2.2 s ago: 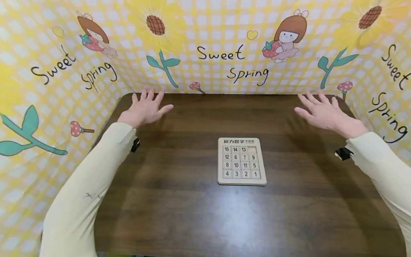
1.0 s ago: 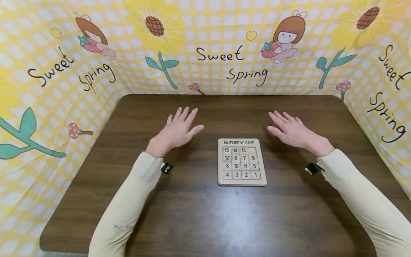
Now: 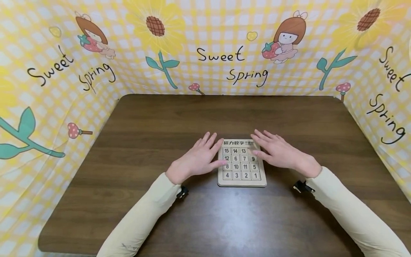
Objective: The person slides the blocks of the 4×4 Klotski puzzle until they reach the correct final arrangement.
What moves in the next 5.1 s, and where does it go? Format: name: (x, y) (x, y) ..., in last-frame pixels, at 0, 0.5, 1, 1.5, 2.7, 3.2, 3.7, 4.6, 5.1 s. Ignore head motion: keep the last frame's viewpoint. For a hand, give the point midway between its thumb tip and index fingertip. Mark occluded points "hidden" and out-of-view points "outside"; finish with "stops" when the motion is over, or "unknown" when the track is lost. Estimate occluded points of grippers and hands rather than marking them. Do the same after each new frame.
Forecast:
wooden number tile 14: (235, 151) (235, 151) (235, 151) (235, 151) (235, 151) (235, 151) (238, 151) (243, 153) hidden
left hand: (218, 150) (220, 161) (219, 164) (218, 164) unknown
right hand: (244, 144) (240, 155) (237, 161) (237, 161) (242, 161) (232, 161) unknown

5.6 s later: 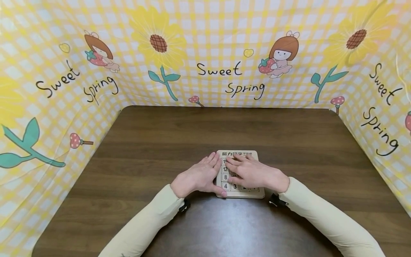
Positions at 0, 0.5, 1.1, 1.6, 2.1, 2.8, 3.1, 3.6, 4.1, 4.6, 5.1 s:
right hand: (219, 171) (222, 171) (227, 171) (221, 181) (221, 180) (220, 174) (220, 172) (222, 183) (222, 189) (222, 186) (221, 181)

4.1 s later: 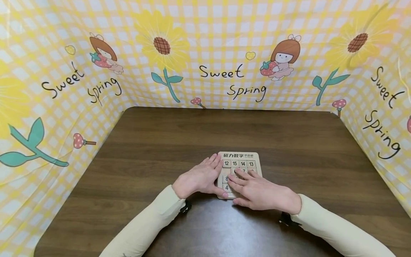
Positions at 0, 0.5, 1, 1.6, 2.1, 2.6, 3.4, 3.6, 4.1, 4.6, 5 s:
wooden number tile 4: (227, 188) (227, 188) (227, 188) (227, 188) (227, 187) (227, 186) (227, 179) stops
right hand: (223, 191) (223, 187) (223, 182) (225, 191) (225, 200) (224, 198) (224, 190) (227, 191) unknown

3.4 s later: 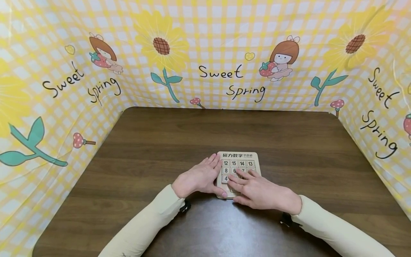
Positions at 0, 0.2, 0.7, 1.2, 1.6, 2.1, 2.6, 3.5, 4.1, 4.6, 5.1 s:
wooden number tile 3: (235, 188) (235, 188) (235, 188) (235, 188) (232, 188) (228, 187) stops
wooden number tile 2: hidden hidden hidden hidden hidden hidden hidden (245, 188) (242, 188) (237, 187) (236, 187)

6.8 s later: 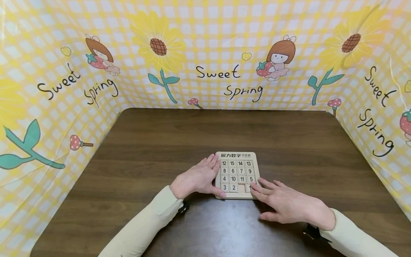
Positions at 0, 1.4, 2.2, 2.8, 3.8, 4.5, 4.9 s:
wooden number tile 5: (251, 179) (251, 179) (252, 182) (253, 187) stops
right hand: (247, 201) (244, 193) (248, 193) (247, 197) (245, 182) stops

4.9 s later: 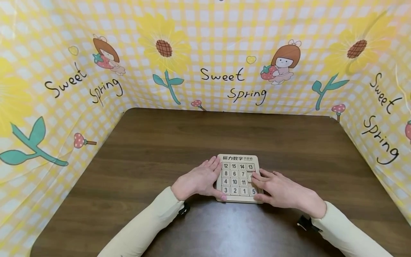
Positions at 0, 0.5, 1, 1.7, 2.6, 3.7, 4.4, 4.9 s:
right hand: (245, 187) (246, 190) (247, 191) (244, 180) (244, 178) (246, 182) (246, 183) (237, 177)

